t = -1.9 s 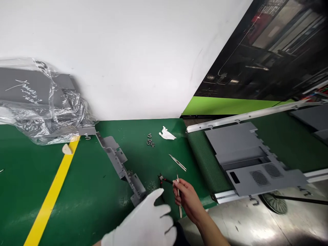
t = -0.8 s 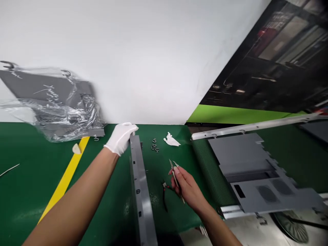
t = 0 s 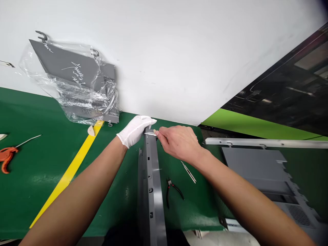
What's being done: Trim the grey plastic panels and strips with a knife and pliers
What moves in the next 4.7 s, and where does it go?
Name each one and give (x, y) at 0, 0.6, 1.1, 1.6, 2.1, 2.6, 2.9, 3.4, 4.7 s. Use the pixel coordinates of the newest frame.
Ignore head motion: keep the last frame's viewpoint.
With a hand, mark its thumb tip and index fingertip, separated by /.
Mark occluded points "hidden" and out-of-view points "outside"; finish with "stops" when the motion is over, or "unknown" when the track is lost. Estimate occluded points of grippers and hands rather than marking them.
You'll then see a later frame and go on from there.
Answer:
grey plastic vented panel: (152, 188) (154, 192) (154, 194) (154, 194) (152, 196) (153, 193) (153, 198) (155, 200) (156, 205)
slim metal knife: (160, 134) (161, 135) (161, 135) (160, 140) (175, 137) (183, 158) (175, 196) outside outside
left hand: (157, 121)/(147, 128) (158, 122)/(149, 129) (157, 124)/(153, 130) (156, 124)/(150, 129) (160, 124)/(157, 124) (157, 136)/(146, 114) (160, 131)/(154, 124) (158, 136)/(153, 128) (159, 136)/(154, 129)
right hand: (158, 132)/(167, 141) (158, 134)/(169, 141) (158, 135)/(169, 142) (156, 142)/(167, 149) (172, 131)/(181, 146) (177, 141)/(176, 155) (172, 196)/(187, 213) outside outside

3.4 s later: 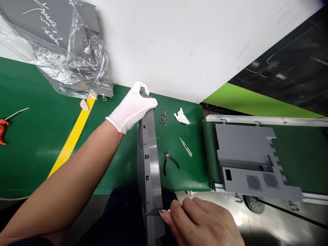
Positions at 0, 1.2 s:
slim metal knife: (168, 212) (170, 224)
right hand: (166, 214)/(174, 212) (166, 223)/(176, 219)

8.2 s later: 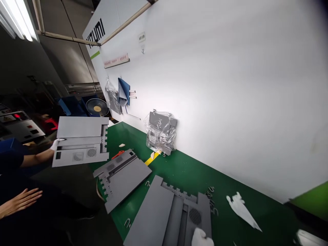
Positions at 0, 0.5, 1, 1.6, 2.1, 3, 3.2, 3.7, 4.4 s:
grey plastic vented panel: hidden hidden hidden (174, 214) (176, 211) (179, 209) stops
small grey plastic hook: hidden hidden hidden (158, 179) (163, 180) stops

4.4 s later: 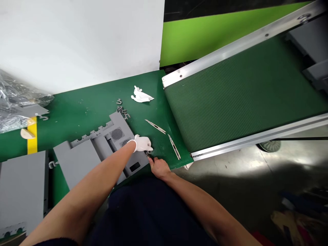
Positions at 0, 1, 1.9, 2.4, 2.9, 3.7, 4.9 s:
grey plastic vented panel: (100, 157) (102, 157) (99, 160) (103, 166) (103, 164) (103, 162) (106, 164)
red and black cutting pliers: (150, 157) (152, 154) (159, 151) (152, 144) (139, 136) (129, 128) (129, 126)
small grey plastic hook: (149, 151) (151, 149) (147, 131) hidden hidden hidden hidden
small grey plastic hook: (53, 165) (54, 172) (49, 170) hidden hidden hidden hidden
small grey plastic hook: hidden hidden hidden (68, 207) (68, 201) (68, 193) (68, 198)
left hand: (152, 150)/(146, 151) (153, 147)/(147, 149) (146, 126)/(144, 132) (125, 111)/(121, 115) unknown
right hand: (149, 158)/(154, 162) (151, 154)/(154, 160) (160, 149)/(158, 160) (151, 142)/(151, 153) (136, 133)/(140, 143) (125, 126)/(132, 134) (126, 125)/(133, 133)

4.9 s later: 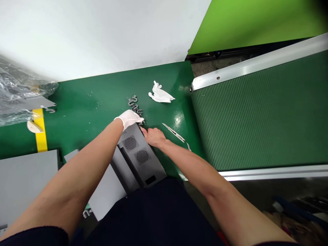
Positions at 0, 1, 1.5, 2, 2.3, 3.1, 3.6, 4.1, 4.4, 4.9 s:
grey plastic vented panel: (120, 171) (112, 176) (111, 170) (110, 165) (110, 171) (113, 169) (113, 174) (111, 172) (111, 170) (111, 174)
red and black cutting pliers: (145, 128) (191, 162) (189, 166) (170, 158) (162, 153) (159, 154) (159, 156) (159, 155) (160, 152) (164, 152)
small grey plastic hook: (142, 124) (120, 99) stops
small grey plastic hook: hidden (33, 219) (126, 164) (156, 146) (164, 153) (169, 152) (173, 165) (169, 166) (168, 162) (173, 153)
small grey plastic hook: (87, 213) (80, 235) (113, 153) (127, 116) (128, 118) (126, 117) (126, 119) (127, 119) (131, 120) (132, 121)
left hand: (145, 121)/(141, 122) (155, 180)/(152, 165) unknown
right hand: (142, 128)/(147, 135) (199, 151)/(187, 158) (195, 157)/(184, 164) (169, 158)/(171, 166) (163, 154)/(166, 157) (160, 156)/(163, 160) (158, 159)/(162, 161) (157, 156)/(163, 159) (158, 155)/(163, 157) (165, 153)/(170, 156)

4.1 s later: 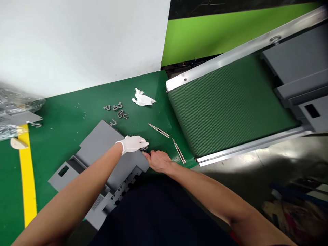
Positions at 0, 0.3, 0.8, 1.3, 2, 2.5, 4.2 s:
grey plastic vented panel: (100, 173) (100, 172) (100, 176) (104, 175) (109, 177) (110, 177) (102, 179)
red and black cutting pliers: (147, 152) (148, 151) (152, 150) (152, 148) (127, 138) (126, 136) (158, 145)
small grey plastic hook: (144, 148) (146, 147) (147, 137) (92, 93) stops
small grey plastic hook: (113, 122) (116, 123) (117, 125) (116, 126) (124, 129) (124, 128) (111, 94)
left hand: (148, 143)/(141, 150) (150, 144)/(143, 149) (150, 135)/(146, 141) (115, 113)/(112, 116) (127, 129)/(127, 130) (127, 127)/(128, 130) (113, 125)/(110, 130)
right hand: (144, 153)/(151, 157) (146, 153)/(153, 156) (152, 150)/(158, 153) (152, 147)/(155, 158) (127, 139)/(134, 147) (125, 136)/(132, 142) (155, 146)/(158, 148)

